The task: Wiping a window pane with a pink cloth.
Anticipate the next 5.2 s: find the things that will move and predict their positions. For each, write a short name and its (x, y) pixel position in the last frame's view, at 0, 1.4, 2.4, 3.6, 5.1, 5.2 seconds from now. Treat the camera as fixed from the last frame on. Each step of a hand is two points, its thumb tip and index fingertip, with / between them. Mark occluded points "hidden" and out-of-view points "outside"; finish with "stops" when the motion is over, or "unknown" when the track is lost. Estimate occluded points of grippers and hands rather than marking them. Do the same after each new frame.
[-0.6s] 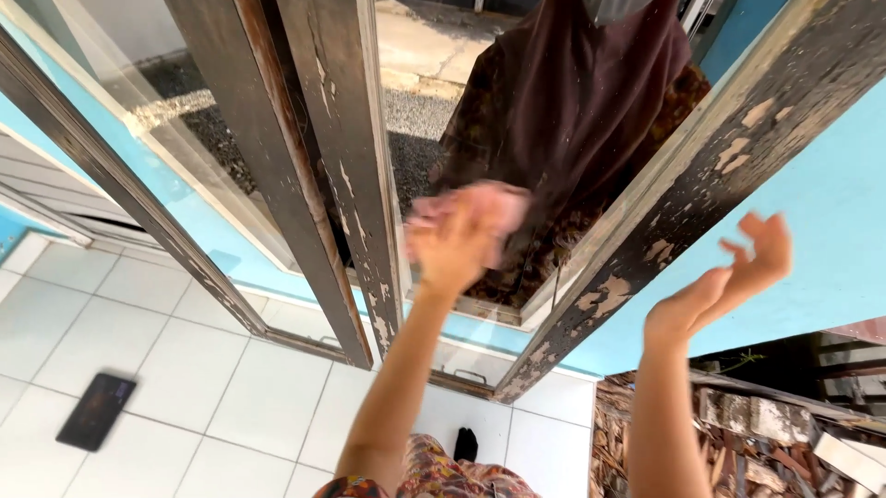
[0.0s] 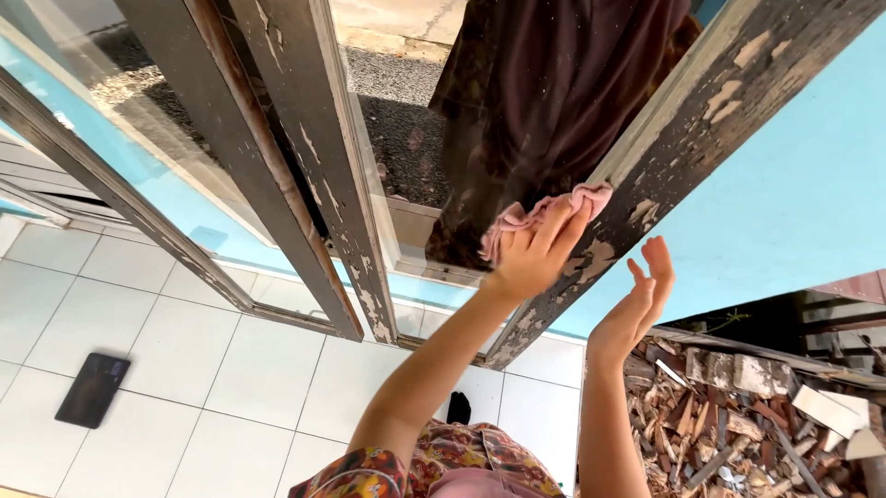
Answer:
pink cloth: (543, 221) (500, 60) (605, 132) (430, 190) (478, 292) (513, 255)
left hand: (570, 224)/(583, 205) (307, 237)/(291, 204) (351, 247)/(317, 208) (338, 259)/(322, 216) (339, 251)/(313, 215) (341, 249)/(311, 212)
right hand: (658, 281)/(662, 239) (489, 109)/(486, 58) (583, 175)/(596, 128) (426, 192)/(396, 172) (479, 299)/(465, 299) (500, 268)/(496, 237)

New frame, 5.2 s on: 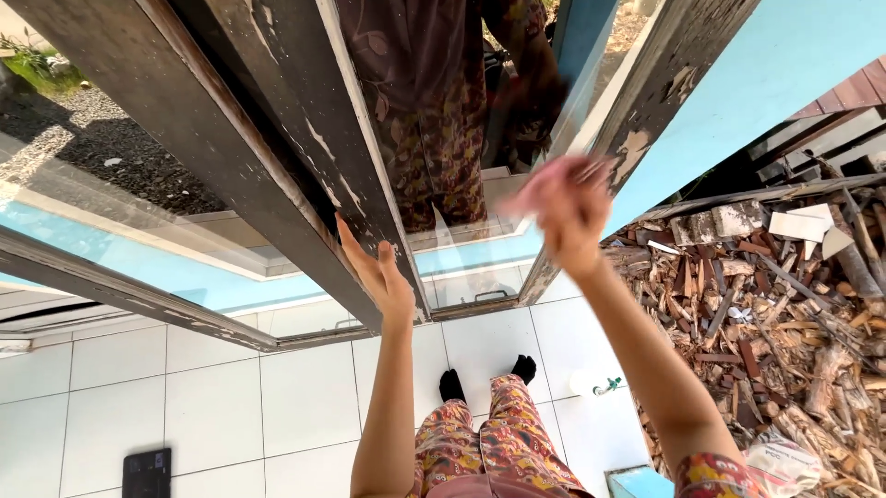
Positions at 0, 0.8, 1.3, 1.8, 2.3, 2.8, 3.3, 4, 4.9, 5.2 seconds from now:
pink cloth: (556, 185) (540, 233) (581, 202) (485, 174) (472, 257) (489, 222) (508, 145) (493, 132) stops
left hand: (383, 241)/(336, 218) (391, 240)/(340, 218) (380, 244)/(332, 217) (384, 251)/(334, 219) (379, 270)/(336, 235) (461, 223)/(449, 209) (472, 142)/(483, 115) (492, 167)/(478, 120) stops
right hand: (544, 203)/(537, 173) (528, 249)/(530, 225) (589, 229)/(591, 192) (479, 193)/(455, 177) (496, 274)/(467, 252) (519, 211)/(510, 205) (545, 137)/(529, 122) (497, 162)/(521, 115) stops

